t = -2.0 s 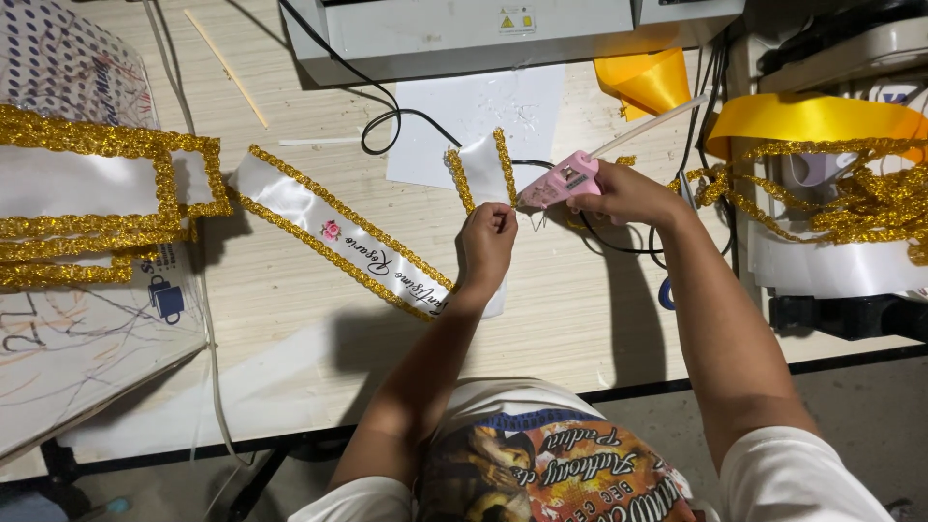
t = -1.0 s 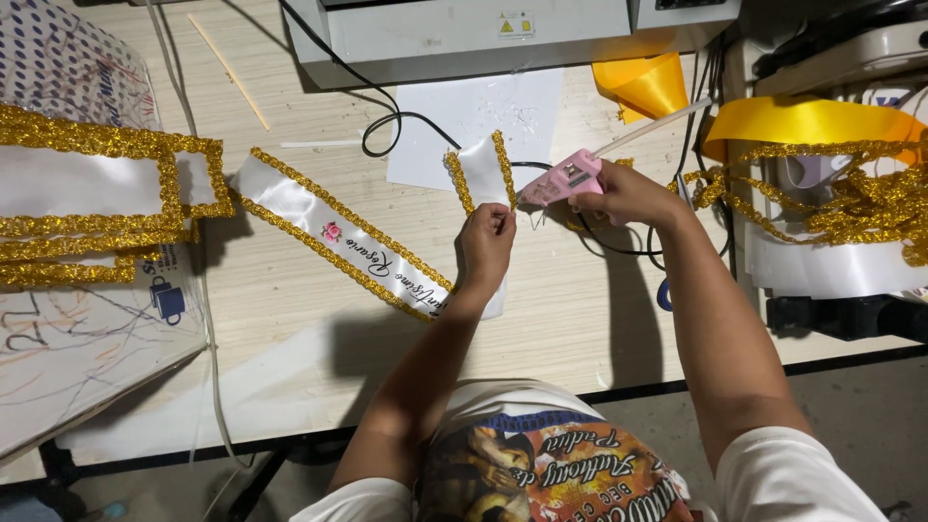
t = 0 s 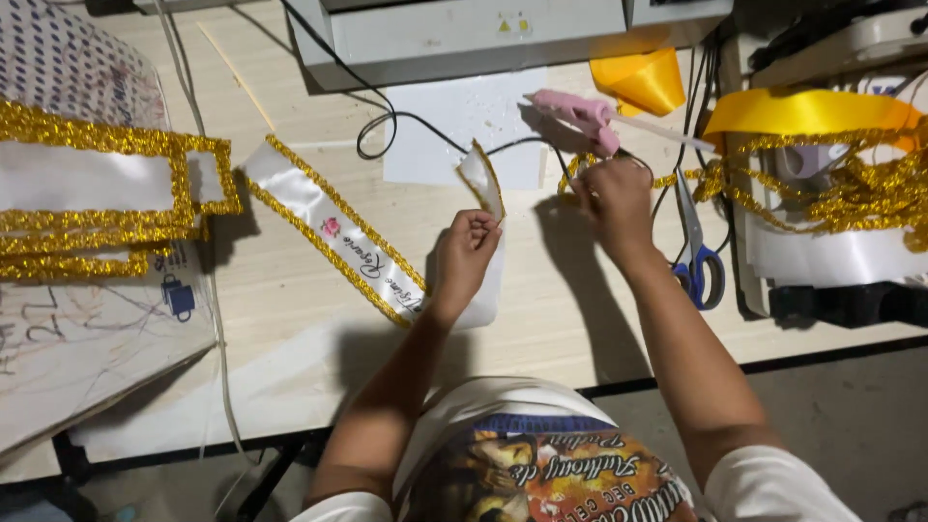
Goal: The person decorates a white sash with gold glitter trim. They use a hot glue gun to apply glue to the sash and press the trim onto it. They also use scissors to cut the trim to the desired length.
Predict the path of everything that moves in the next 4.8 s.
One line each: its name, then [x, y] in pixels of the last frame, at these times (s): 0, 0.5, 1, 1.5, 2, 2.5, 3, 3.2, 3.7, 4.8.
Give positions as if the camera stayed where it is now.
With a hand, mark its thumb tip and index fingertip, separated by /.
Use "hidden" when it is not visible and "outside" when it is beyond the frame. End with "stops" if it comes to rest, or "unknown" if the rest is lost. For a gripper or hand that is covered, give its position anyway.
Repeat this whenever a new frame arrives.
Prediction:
white sash with gold glitter trim: [415, 302] [378, 331] [379, 352] [393, 377] [392, 389] [387, 387] [390, 386] [390, 385] [392, 382] [438, 361]
left hand: [497, 231]/[489, 220] [483, 276]/[481, 254] [504, 317]/[499, 306] [522, 362]/[512, 358] [527, 373]/[522, 363] [521, 374]/[523, 355] [524, 380]/[528, 362] [525, 381]/[529, 363] [526, 381]/[531, 362] [479, 309]/[460, 257]
right hand: [580, 184]/[591, 174] [513, 248]/[516, 239] [536, 310]/[537, 299] [554, 359]/[563, 357] [553, 363]/[561, 350] [545, 361]/[555, 352] [544, 357]/[557, 350] [546, 356]/[556, 350] [546, 350]/[555, 341] [533, 297]/[527, 282]

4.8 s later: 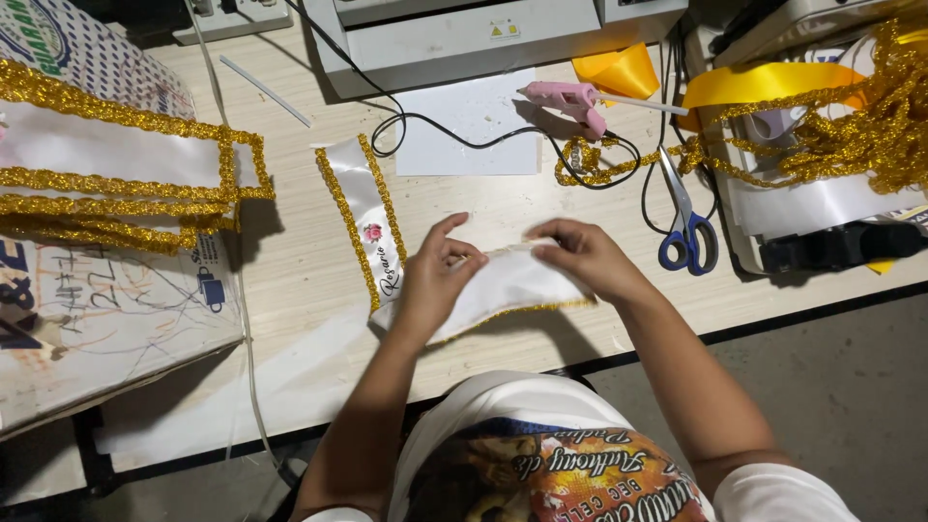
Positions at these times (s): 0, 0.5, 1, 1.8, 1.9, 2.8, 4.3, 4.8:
white sash with gold glitter trim: [450, 316] [398, 281] [361, 266] [374, 265] [374, 266] [374, 273] [386, 298] [395, 328]
left hand: [486, 261]/[465, 216] [411, 209]/[386, 175] [423, 172]/[424, 140] [445, 181]/[446, 172] [444, 183]/[445, 169] [445, 188]/[448, 172] [381, 246]/[360, 188] [410, 281]/[403, 206]
right hand: [535, 251]/[528, 241] [575, 203]/[568, 214] [533, 189]/[526, 189] [459, 180]/[443, 149] [457, 181]/[439, 148] [494, 154]/[492, 144] [519, 168]/[505, 161] [508, 187]/[503, 191]

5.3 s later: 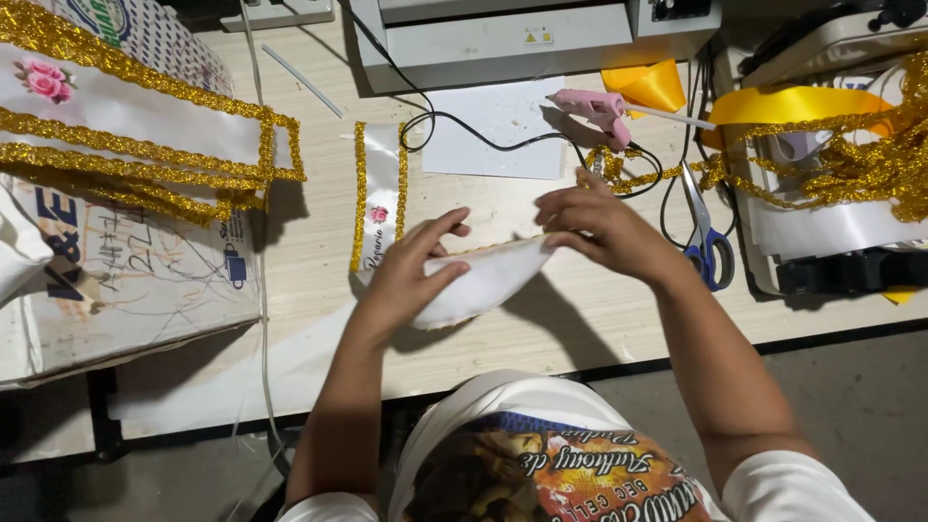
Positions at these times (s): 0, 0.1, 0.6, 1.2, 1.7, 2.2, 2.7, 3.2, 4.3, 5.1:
white sash with gold glitter trim: [442, 302] [451, 291] [489, 244] [491, 261] [483, 267] [480, 264] [481, 262] [492, 261] [561, 244] [579, 226]
left hand: [470, 273]/[468, 208] [453, 269]/[453, 219] [401, 249]/[398, 231] [404, 289]/[406, 279] [399, 288]/[405, 271] [393, 291]/[399, 266] [395, 288]/[401, 265] [402, 281]/[410, 255] [437, 268]/[453, 247] [691, 234]/[673, 197]
right hand: [546, 252]/[551, 241] [573, 239]/[575, 232] [693, 198]/[695, 192] [681, 262]/[678, 249] [699, 234]/[698, 244] [698, 227]/[696, 221] [839, 229]/[835, 235] [644, 238]/[649, 237] [790, 227]/[802, 225] [756, 166]/[768, 152]

